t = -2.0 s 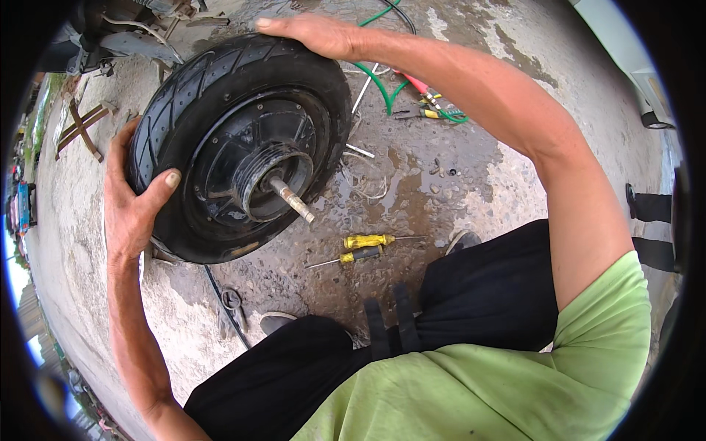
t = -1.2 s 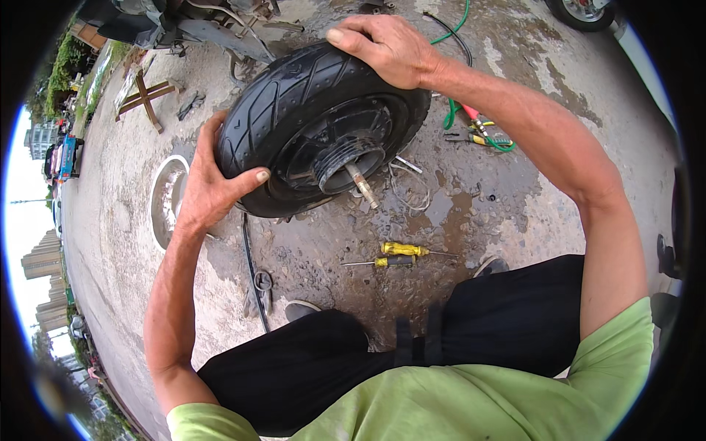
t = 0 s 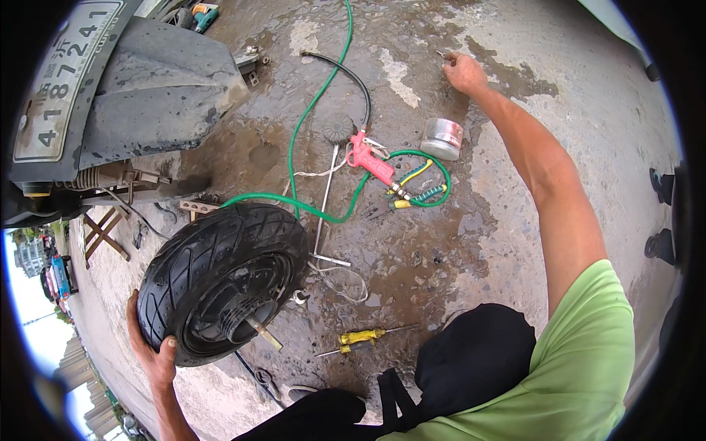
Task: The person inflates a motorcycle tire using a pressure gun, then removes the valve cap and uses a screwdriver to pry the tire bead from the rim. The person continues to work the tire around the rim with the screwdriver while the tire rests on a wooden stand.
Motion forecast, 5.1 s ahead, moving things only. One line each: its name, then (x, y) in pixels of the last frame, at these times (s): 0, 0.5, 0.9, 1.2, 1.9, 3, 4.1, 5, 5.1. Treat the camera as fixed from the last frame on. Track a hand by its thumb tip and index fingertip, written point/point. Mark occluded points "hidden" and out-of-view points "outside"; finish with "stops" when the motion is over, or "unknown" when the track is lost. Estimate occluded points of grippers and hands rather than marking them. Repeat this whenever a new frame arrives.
black scooter wheel with tire and hub motor: (224, 284) (216, 280) (211, 281) (203, 283) (210, 266) stops
small metal valve core tool: (442, 55) (447, 54) (444, 50) (378, 123) (282, 286) (283, 275) stops
left hand: (173, 340)/(132, 293) (173, 331)/(134, 288) (163, 313)/(132, 272) (153, 292)/(129, 257) (148, 258)/(139, 233) (149, 262)/(134, 237) stops
right hand: (445, 66)/(448, 57) (446, 55)/(452, 52) (439, 49)/(444, 44) (373, 109)/(373, 115) (284, 292)/(290, 289) (283, 276)/(289, 275) (280, 276)/(287, 271) stops

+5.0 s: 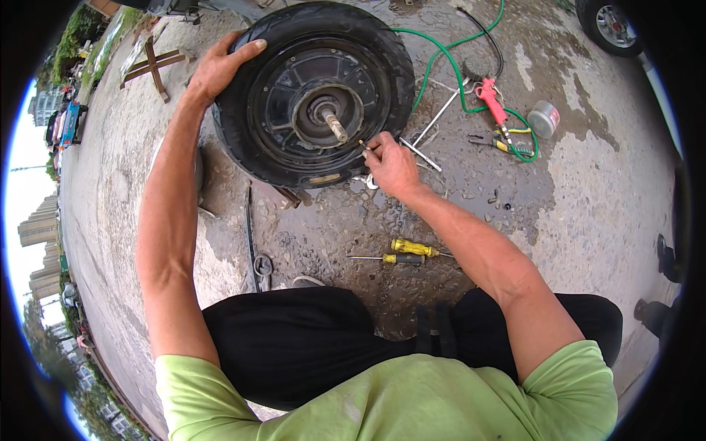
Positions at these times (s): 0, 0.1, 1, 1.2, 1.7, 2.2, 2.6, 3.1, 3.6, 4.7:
right hand: (366, 153)/(373, 148) (363, 151)/(368, 150) (363, 146)/(361, 160) (364, 144)/(364, 153) (364, 151)/(376, 158) (362, 140)/(365, 152) (364, 152)/(376, 157) (366, 153)/(377, 153) (364, 147)/(371, 156) (365, 152)/(371, 144)

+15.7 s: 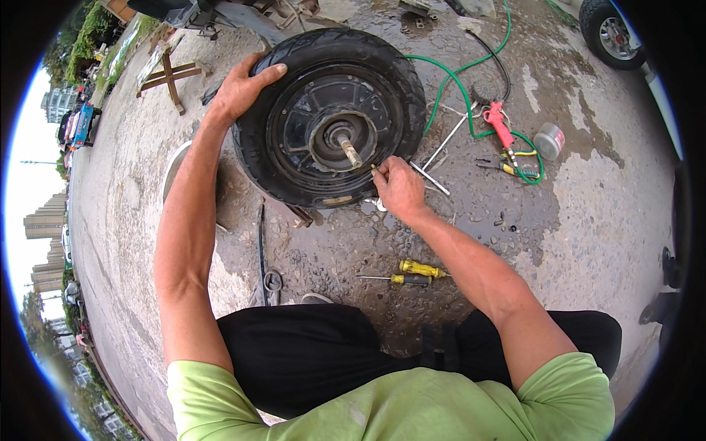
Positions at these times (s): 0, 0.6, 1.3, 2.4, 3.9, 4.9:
black scooter wheel with tire and hub motor: (329, 119) (330, 120) (331, 122) (331, 119) (335, 120) (340, 132)
small metal valve core tool: (377, 172) (379, 189) (388, 219) (386, 214) (559, 170) hidden
left hand: (283, 67)/(263, 56) (285, 66)/(265, 51) (286, 67)/(264, 50) (287, 67)/(269, 52) (280, 72)/(264, 56) (332, 144)/(306, 70)
right hand: (377, 172)/(386, 170) (377, 190)/(386, 191) (392, 226)/(392, 220) (394, 228)/(398, 222) (559, 180)/(562, 176) (409, 51)/(399, 47)

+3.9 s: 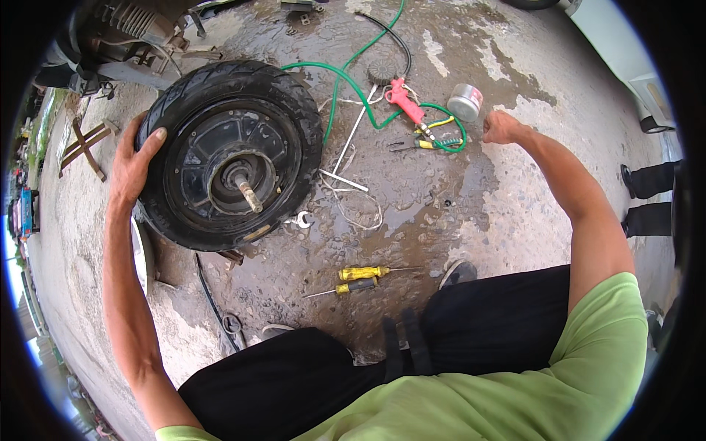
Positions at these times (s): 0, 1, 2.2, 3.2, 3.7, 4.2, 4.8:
black scooter wheel with tire and hub motor: (229, 157) (221, 181) (248, 201) (218, 156) (227, 154) (228, 155) (217, 158)
left hand: (161, 130)/(148, 114) (210, 203)/(171, 130) (224, 297)/(209, 247) (160, 180)/(170, 168) (165, 164)/(165, 159) (169, 153)/(168, 151) (171, 152)/(168, 154)
right hand: (486, 138)/(488, 133) (264, 70)/(264, 64) (348, 90)/(329, 86) (197, 92)/(209, 62) (255, 82)/(278, 62) (257, 87)/(289, 69) (203, 177)/(201, 157)

